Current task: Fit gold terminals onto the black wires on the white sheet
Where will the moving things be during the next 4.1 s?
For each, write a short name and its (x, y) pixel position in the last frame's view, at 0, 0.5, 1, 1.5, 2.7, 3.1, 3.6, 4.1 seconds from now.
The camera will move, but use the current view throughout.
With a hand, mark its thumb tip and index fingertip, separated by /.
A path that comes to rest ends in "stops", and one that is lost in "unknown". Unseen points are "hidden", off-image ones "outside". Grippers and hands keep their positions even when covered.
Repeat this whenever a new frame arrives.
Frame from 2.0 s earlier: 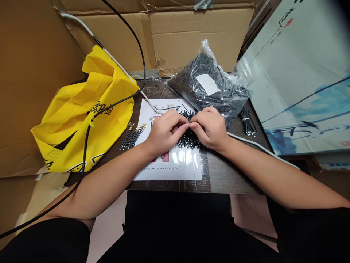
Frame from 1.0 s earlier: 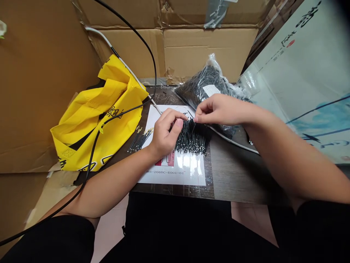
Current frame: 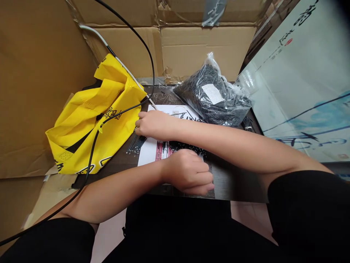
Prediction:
short black wire with gold terminal: hidden hidden hidden hidden (188, 122) (179, 115) (192, 119) (212, 121)
left hand: (214, 187)/(198, 179) (212, 181)/(196, 176) (206, 164)/(200, 165) (188, 129)/(192, 132) (188, 127)/(189, 129) (175, 119)/(179, 119) (191, 125)/(193, 124) (208, 126)/(210, 124)
right hand: (145, 131)/(146, 134) (143, 134)/(146, 137) (155, 115)/(148, 115) (195, 139)/(187, 125) (224, 106)/(221, 104) (226, 107)/(221, 107) (226, 104)/(219, 105) (213, 126)/(210, 117)

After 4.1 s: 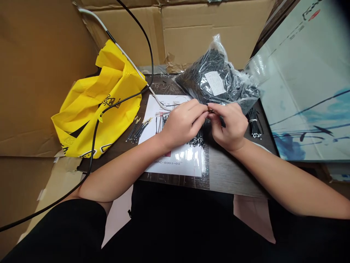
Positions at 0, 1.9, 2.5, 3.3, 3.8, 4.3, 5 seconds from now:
short black wire with gold terminal: (209, 111) (211, 133) (211, 131) (198, 116) (198, 116) (202, 116) (201, 118)
right hand: (210, 117)/(207, 106) (215, 134)/(211, 136) (216, 130)/(215, 130) (207, 123)/(204, 119) (205, 123)/(205, 118) (208, 120)/(206, 113) (206, 122)/(201, 116)

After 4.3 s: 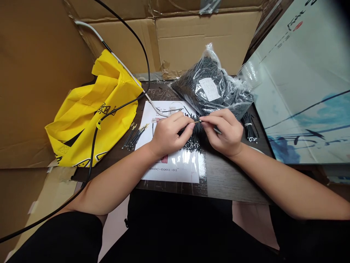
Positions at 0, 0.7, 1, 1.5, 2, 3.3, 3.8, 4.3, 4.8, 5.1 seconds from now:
short black wire with gold terminal: (197, 122) (196, 124) (198, 126) (198, 127) (200, 128) (185, 111) (161, 111) hidden hidden hidden
left hand: (193, 127)/(194, 126) (193, 128)/(194, 127) (195, 130)/(196, 128) (196, 130)/(197, 128) (197, 131)/(197, 128) (171, 112)/(181, 117) (206, 166)/(191, 164) (202, 166)/(190, 162) (194, 149)/(187, 151) (180, 119)/(183, 122)
right hand: (204, 126)/(201, 120) (201, 128)/(196, 122) (200, 129)/(199, 126) (200, 129)/(201, 128) (199, 129)/(203, 129) (188, 115)/(197, 116) (164, 114)/(162, 112) (139, 131)/(141, 133) (148, 106)/(147, 109) (190, 114)/(185, 111)

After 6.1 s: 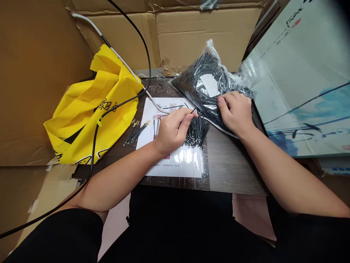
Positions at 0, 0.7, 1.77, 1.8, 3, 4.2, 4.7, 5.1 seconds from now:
short black wire with gold terminal: (194, 110) (195, 110) (201, 116) (201, 116) (202, 121) stops
left hand: (192, 117)/(197, 117) (190, 116)/(197, 113) (198, 122)/(202, 118) (198, 122)/(202, 119) (200, 125)/(203, 122) stops
right hand: (220, 100)/(217, 101) (220, 101)/(217, 103) (233, 95)/(227, 94) (232, 95)/(227, 95) (203, 125)/(204, 123) (204, 123)/(205, 123) (203, 124)/(206, 126) (201, 124)/(206, 127)

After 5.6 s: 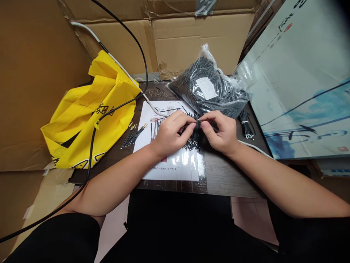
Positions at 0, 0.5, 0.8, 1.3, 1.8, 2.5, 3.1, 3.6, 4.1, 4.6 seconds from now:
short black wire with gold terminal: (198, 122) (195, 128) (193, 137) (194, 138) (200, 119) (193, 117) (199, 122) stops
left hand: (194, 127)/(196, 125) (182, 122)/(194, 128) (154, 108)/(189, 124) (180, 119)/(186, 131) (190, 114)/(194, 114) (187, 121)/(190, 120) (194, 128)/(195, 127) (194, 128)/(195, 127) (194, 128)/(197, 125) (196, 130)/(200, 125)
right hand: (202, 125)/(201, 122) (197, 131)/(198, 132) (196, 138)/(198, 139) (199, 134)/(201, 134) (210, 113)/(210, 117) (208, 118)/(207, 116) (203, 124)/(203, 121) (203, 124)/(203, 121) (204, 123)/(205, 121) (206, 122)/(204, 122)

